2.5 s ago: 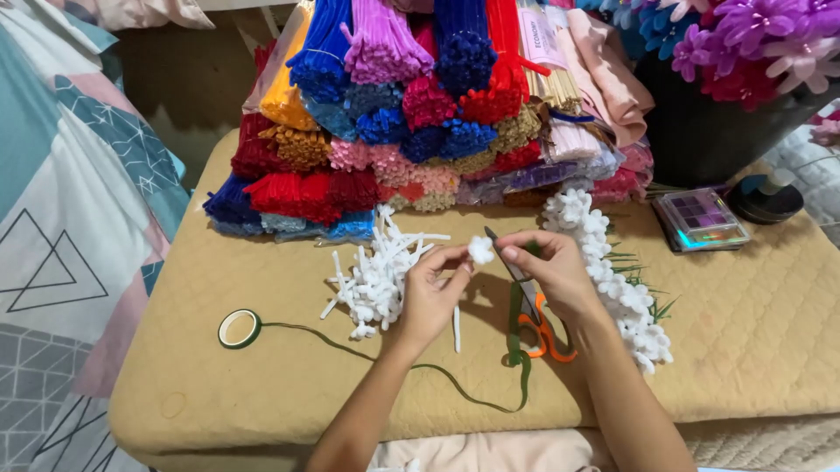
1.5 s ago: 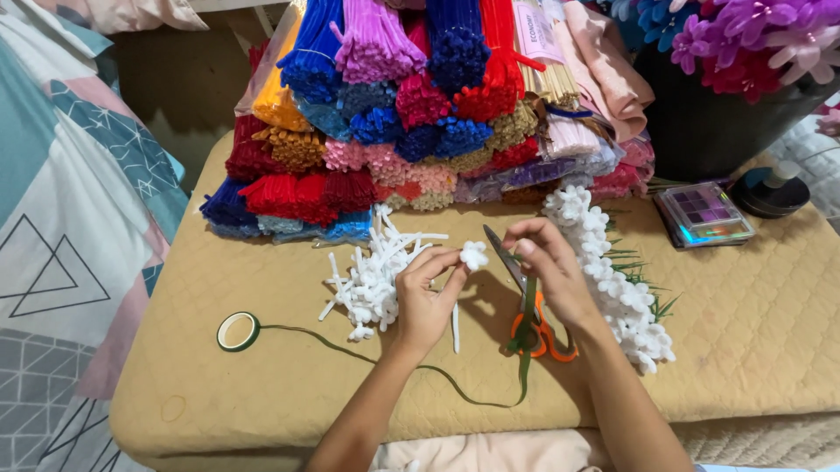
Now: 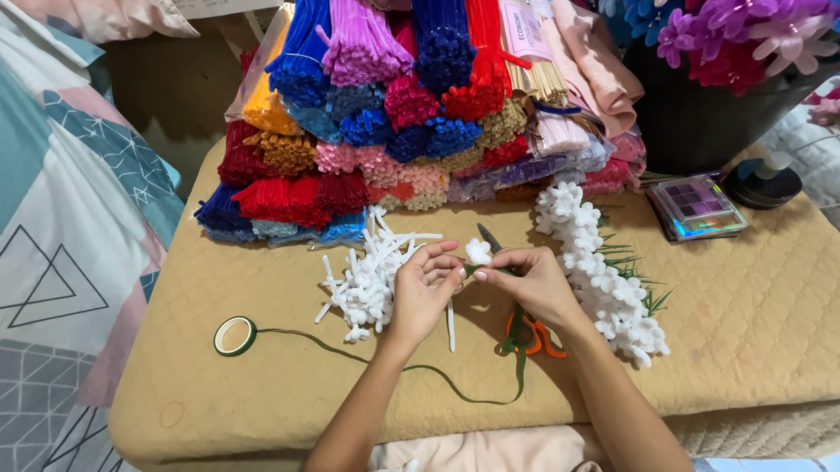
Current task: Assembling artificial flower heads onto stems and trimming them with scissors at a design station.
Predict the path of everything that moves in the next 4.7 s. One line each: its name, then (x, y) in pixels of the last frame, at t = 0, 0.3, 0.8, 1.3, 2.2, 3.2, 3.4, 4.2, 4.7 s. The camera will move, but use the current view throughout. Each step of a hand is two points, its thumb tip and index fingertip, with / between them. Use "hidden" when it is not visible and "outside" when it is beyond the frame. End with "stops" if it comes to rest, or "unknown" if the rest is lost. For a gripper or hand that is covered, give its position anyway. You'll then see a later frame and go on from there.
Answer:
white pipe-cleaner flower: (478, 252) (484, 253) (484, 251) (488, 260) (485, 262) (479, 221) (472, 219) (466, 226) (472, 222)
left hand: (462, 271)/(454, 243) (467, 275)/(458, 244) (472, 270)/(475, 262) (478, 276)/(483, 276) (480, 278)/(485, 276) (465, 243)/(469, 238) (462, 241)/(463, 240) (462, 239)/(460, 229) (462, 237)/(456, 221)
right hand: (476, 279)/(478, 269) (475, 271)/(476, 263) (476, 272)/(477, 263) (478, 272)/(476, 271) (477, 278)/(470, 275) (467, 237)/(467, 229) (463, 232)/(463, 227) (464, 238)/(461, 234) (473, 235)/(467, 233)

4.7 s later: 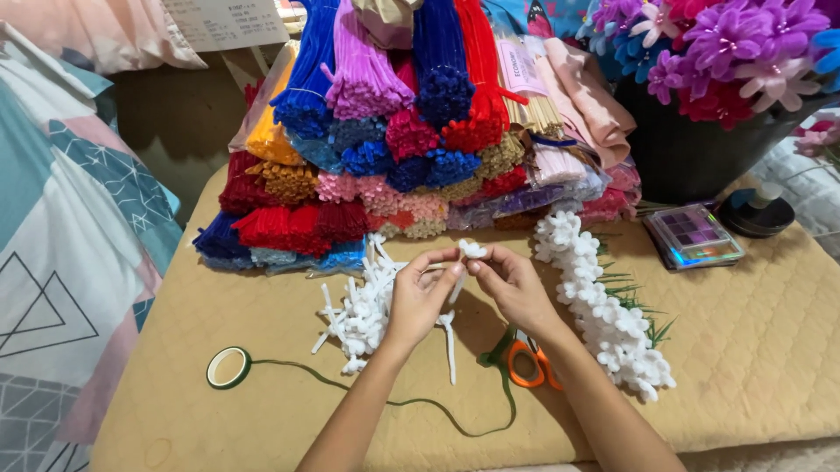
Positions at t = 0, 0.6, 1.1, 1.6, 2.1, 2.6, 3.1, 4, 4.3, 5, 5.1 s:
white pipe-cleaner flower: (471, 250) (462, 263) (479, 247) (484, 248) (489, 252) (485, 250) (487, 253) (479, 266) (476, 262) stops
left hand: (461, 265)/(455, 250) (465, 274)/(469, 265) (473, 281)/(470, 273) (479, 284)/(476, 275) (482, 284)/(483, 276) (476, 276)/(477, 280) (453, 264)/(474, 256) (477, 288)/(464, 282) (469, 286)/(465, 284) stops
right hand: (472, 264)/(467, 262) (460, 280)/(459, 274) (472, 264)/(468, 262) (475, 265)/(481, 270) (471, 267)/(474, 265) (481, 267)/(488, 217) (479, 270)/(498, 213) (477, 283)/(494, 211) (469, 281)/(486, 213) (469, 276)/(468, 267) (469, 273)/(470, 269)

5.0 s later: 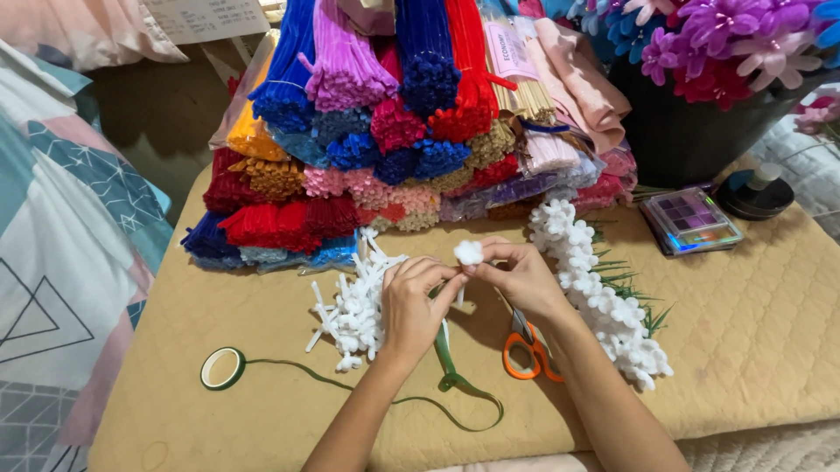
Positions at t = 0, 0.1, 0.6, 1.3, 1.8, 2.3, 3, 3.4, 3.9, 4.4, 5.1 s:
white pipe-cleaner flower: (469, 253) (469, 253) (474, 256) (475, 257) (476, 249) (480, 251) (472, 246) (480, 245) (480, 240) (472, 232) (472, 232)
left hand: (459, 279)/(460, 280) (462, 278)/(460, 281) (464, 287)/(463, 290) (475, 290)/(477, 298) (473, 289)/(473, 292) (468, 286)/(475, 293) (471, 292)/(473, 290) (480, 299)/(480, 297) (475, 293)/(474, 292) (472, 289)/(477, 292) (478, 299)/(480, 296)

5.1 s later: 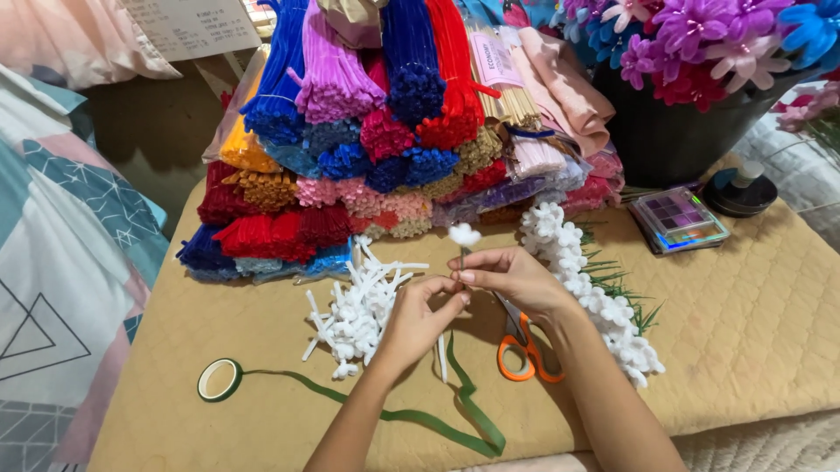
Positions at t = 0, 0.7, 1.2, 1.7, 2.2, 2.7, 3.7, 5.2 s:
white pipe-cleaner flower: (463, 236) (465, 228) (480, 225) (471, 227) (458, 239) (396, 235) (335, 253) (320, 244)
orange-handled scissors: (517, 328) (517, 328) (517, 328) (517, 328) (517, 328) (517, 328) (455, 405) (509, 309)
green floral tape: (459, 435) (454, 436) (434, 429) (435, 430) (436, 431) (428, 428) (409, 417) (416, 398)
left hand: (471, 302)/(473, 298) (470, 297)/(470, 297) (465, 297)/(464, 295) (473, 305)/(472, 302) (470, 305)/(464, 304) (452, 281)/(451, 276) (414, 256)/(416, 258) (395, 249)/(402, 251)
right hand: (453, 279)/(451, 270) (461, 267)/(461, 261) (458, 270)/(459, 263) (454, 271)/(453, 265) (449, 284)/(462, 276) (481, 304)/(498, 302) (473, 451)/(443, 411) (499, 369)/(501, 338)

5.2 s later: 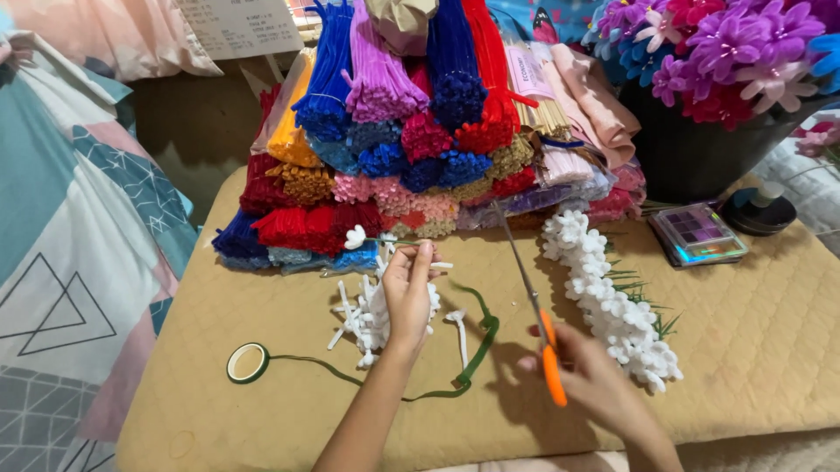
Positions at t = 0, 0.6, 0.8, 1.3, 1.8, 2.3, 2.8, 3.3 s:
white pipe-cleaner flower: (356, 237) (455, 231) (461, 242) (505, 225) (507, 222) (490, 217) (527, 224) (544, 233)
orange-handled scissors: (535, 308) (526, 342) stops
left hand: (427, 246)/(433, 249) (492, 295)/(490, 297) (496, 304)/(494, 307) (490, 294)/(486, 297) (487, 295)/(483, 298) (482, 291)/(473, 295) (486, 286)/(481, 295) (485, 285)/(481, 293)
right hand: (522, 366)/(523, 337) (510, 311)/(513, 311) (481, 281)/(474, 273) (489, 264)/(492, 264) (488, 266)/(488, 265) (485, 263)/(477, 259) (493, 261)/(496, 267) (507, 251)/(504, 254)

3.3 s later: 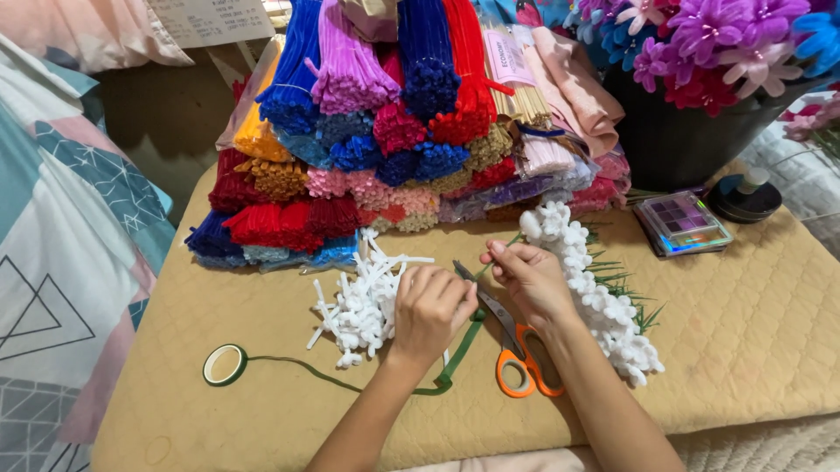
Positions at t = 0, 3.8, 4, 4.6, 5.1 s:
green floral tape: (425, 391) (382, 363) (402, 348) (429, 360) (427, 358)
white pipe-cleaner flower: (445, 355) (425, 257) (452, 236) (469, 245) (453, 255)
left hand: (469, 282)/(466, 290) outside/(396, 462) (414, 381)/(410, 368) (474, 261)/(465, 245) (453, 263)/(452, 251)
right hand: (492, 246)/(489, 249) (434, 275)/(440, 264) (452, 262)/(458, 240) (459, 263)/(463, 257) (449, 267)/(449, 265)

